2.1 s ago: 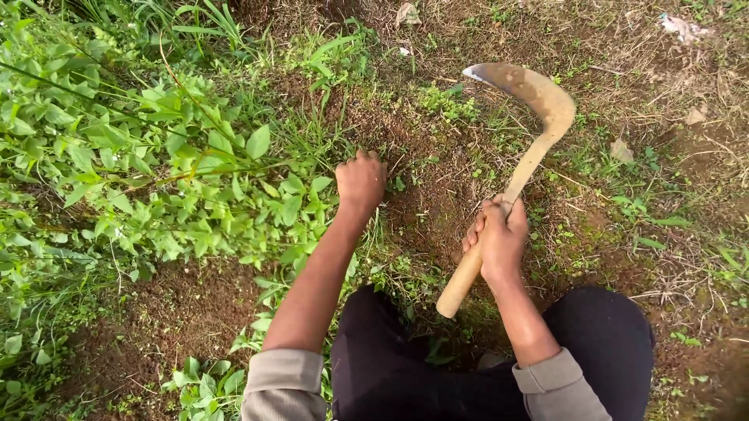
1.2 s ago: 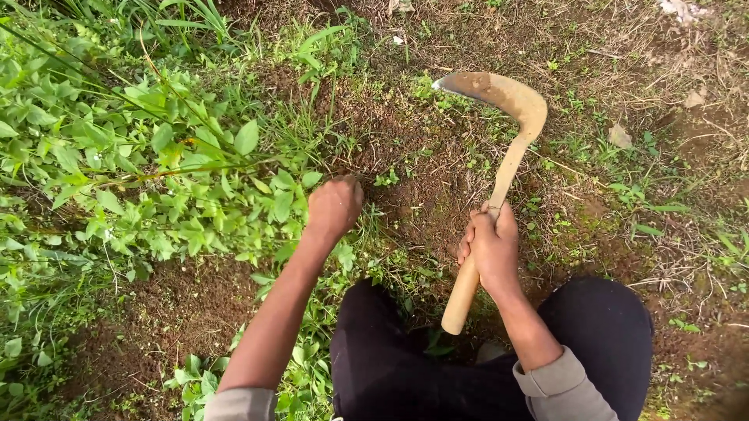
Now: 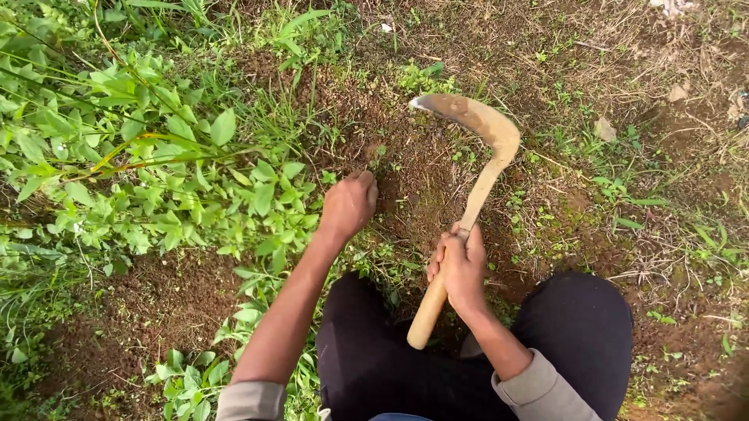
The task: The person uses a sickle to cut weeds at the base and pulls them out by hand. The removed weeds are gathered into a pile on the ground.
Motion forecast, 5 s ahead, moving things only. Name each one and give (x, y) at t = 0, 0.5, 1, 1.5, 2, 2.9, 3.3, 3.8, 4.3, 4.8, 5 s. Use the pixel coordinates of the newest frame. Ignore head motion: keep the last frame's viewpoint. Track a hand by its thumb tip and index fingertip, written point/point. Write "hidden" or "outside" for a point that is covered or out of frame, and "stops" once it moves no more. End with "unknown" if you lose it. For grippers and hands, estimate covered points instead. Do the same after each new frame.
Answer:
sickle with wooden handle: (481, 191) (422, 213) (404, 210) (405, 219) (401, 230) (443, 204) (418, 204) (388, 202) (418, 185) (388, 197) (386, 209)
small tuft of grass: hidden hidden hidden hidden hidden hidden (304, 160) (304, 173) (304, 181) (303, 192) (305, 194)
left hand: (374, 187)/(373, 192) (323, 231)/(307, 222) (325, 183)/(326, 189) (322, 202)/(326, 209) (348, 184)/(335, 181) (359, 185)/(350, 164) (296, 187)/(285, 172) (303, 199)/(307, 201) (305, 202)/(309, 204) (305, 217)/(311, 219) (307, 220)/(311, 222)
right hand: (447, 235)/(446, 230) (413, 257)/(408, 249) (398, 247)/(396, 246) (405, 262)/(402, 259) (405, 272)/(401, 263) (431, 244)/(427, 244) (411, 246)/(408, 245) (378, 244)/(378, 232) (391, 224)/(389, 217) (376, 242)/(373, 231) (384, 252)/(384, 237)

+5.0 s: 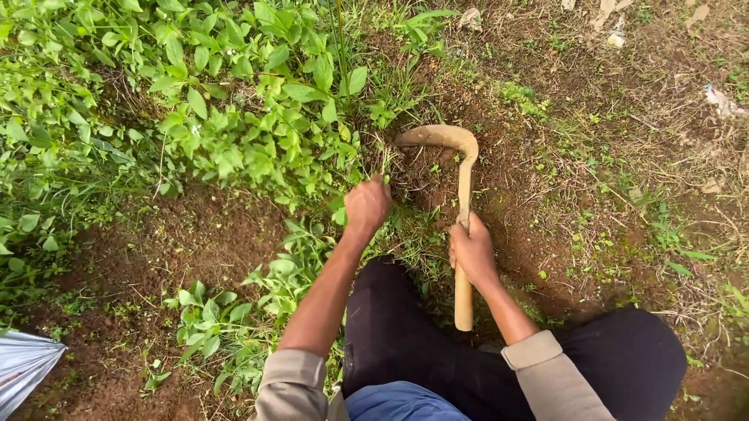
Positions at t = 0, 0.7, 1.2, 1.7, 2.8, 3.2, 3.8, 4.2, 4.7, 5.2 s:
sickle with wooden handle: (465, 193) (470, 161) (438, 201) (438, 214) (480, 209) (457, 226) (482, 220) (501, 212) stops
small tuft of grass: (385, 164) (387, 166) (382, 176) (376, 187) (388, 186) (385, 199) hidden hidden hidden hidden
left hand: (380, 187)/(381, 191) (386, 191)/(384, 195) (383, 197)/(380, 202) (382, 206)/(372, 214) (386, 194)/(380, 199) (381, 210)/(370, 219) (445, 228)/(409, 194) (416, 217)/(410, 218) (456, 184)/(423, 180) (365, 219)/(360, 221)
right hand: (454, 230)/(453, 219) (458, 199)/(453, 192) (446, 233)/(440, 225) (446, 249)/(444, 234) (462, 241)/(459, 247) (452, 256)/(449, 257) (470, 251)/(467, 256) (480, 242)/(480, 246) (485, 242)/(483, 243) (487, 244)/(486, 248)

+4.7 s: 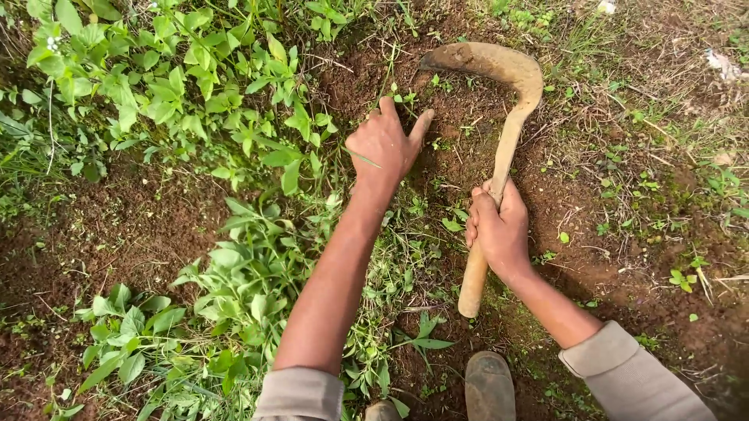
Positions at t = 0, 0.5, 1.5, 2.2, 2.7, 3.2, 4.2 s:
sickle with wooden handle: (507, 146) (507, 151) (406, 101) (372, 167) (384, 161) (388, 169) (387, 215)
left hand: (434, 118)/(390, 120) (327, 193)/(321, 198) (300, 122)/(306, 129) (304, 137)/(311, 150) (308, 145)/(314, 159) (308, 154)/(311, 164) (333, 213)/(325, 211)
right hand: (478, 196)/(476, 197) (482, 199)/(481, 204) (392, 151)/(387, 160) (377, 206)/(382, 213) (388, 198)/(385, 201) (389, 204)/(388, 213) (398, 247)/(397, 249)

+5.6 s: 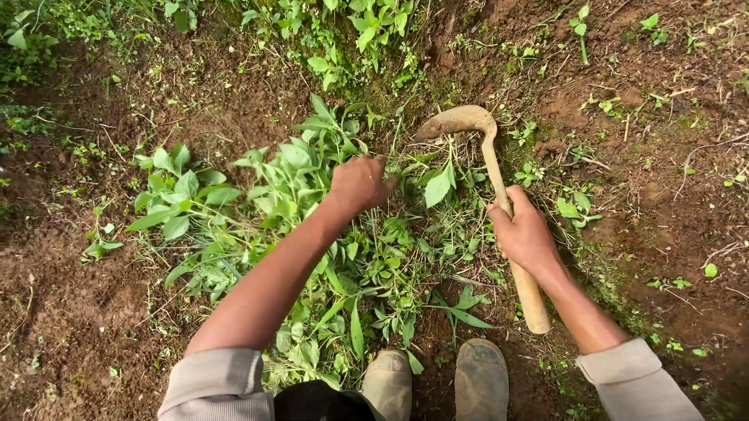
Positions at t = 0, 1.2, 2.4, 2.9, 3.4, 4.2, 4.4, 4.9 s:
sickle with wooden handle: (495, 175) (465, 220) (466, 234) (466, 244) (483, 246) (589, 200) (550, 196) (559, 195)
pile of cut leafy weeds: (298, 228) (283, 253) (332, 233) (337, 221) (365, 203) (390, 199) (351, 187) (340, 181)
left hand: (394, 182)/(375, 170) (191, 213)/(161, 224) (256, 344)/(237, 342) (343, 247)/(303, 223) (347, 227)/(323, 186) (423, 261)/(463, 235) (376, 246)/(402, 219) (486, 168)/(476, 121)
right hand: (493, 210)/(492, 208) (464, 255)/(467, 257) (463, 254)/(463, 256) (461, 257)/(458, 256) (476, 251)/(474, 248) (571, 243)/(579, 234) (539, 232)/(542, 226) (542, 231)/(545, 225)

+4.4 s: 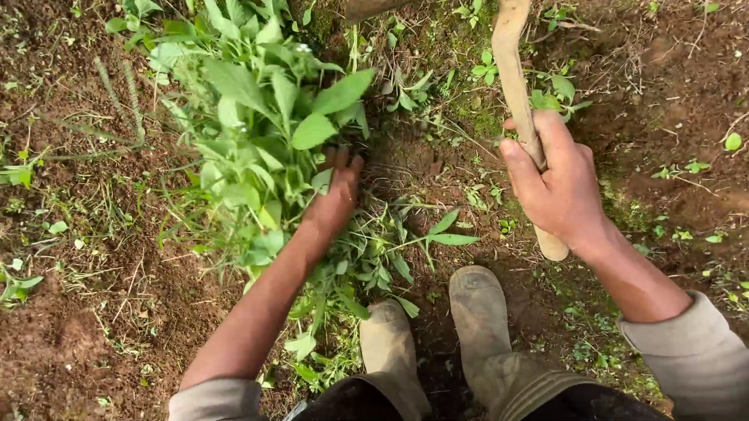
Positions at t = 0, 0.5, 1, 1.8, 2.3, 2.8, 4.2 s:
sickle with wooden handle: (515, 94) (526, 88) (555, 83) (485, 52) (482, 72) (475, 74) (422, 45)
pile of cut leafy weeds: (263, 146) (234, 147) (234, 147) (234, 147) (234, 147) (234, 147) (232, 188)
left hand: (329, 200)/(350, 162) (432, 72)/(403, 7) (403, 81)/(395, 88) (335, 50)/(340, 60) (355, 81)/(337, 74) (362, 67)/(334, 51) (245, 107)/(210, 93)
right hand: (507, 145)/(511, 135) (511, 142)/(514, 133) (532, 144)/(531, 134) (473, 109)/(475, 114) (477, 130)/(475, 136) (478, 138)/(474, 135) (425, 104)/(429, 108)

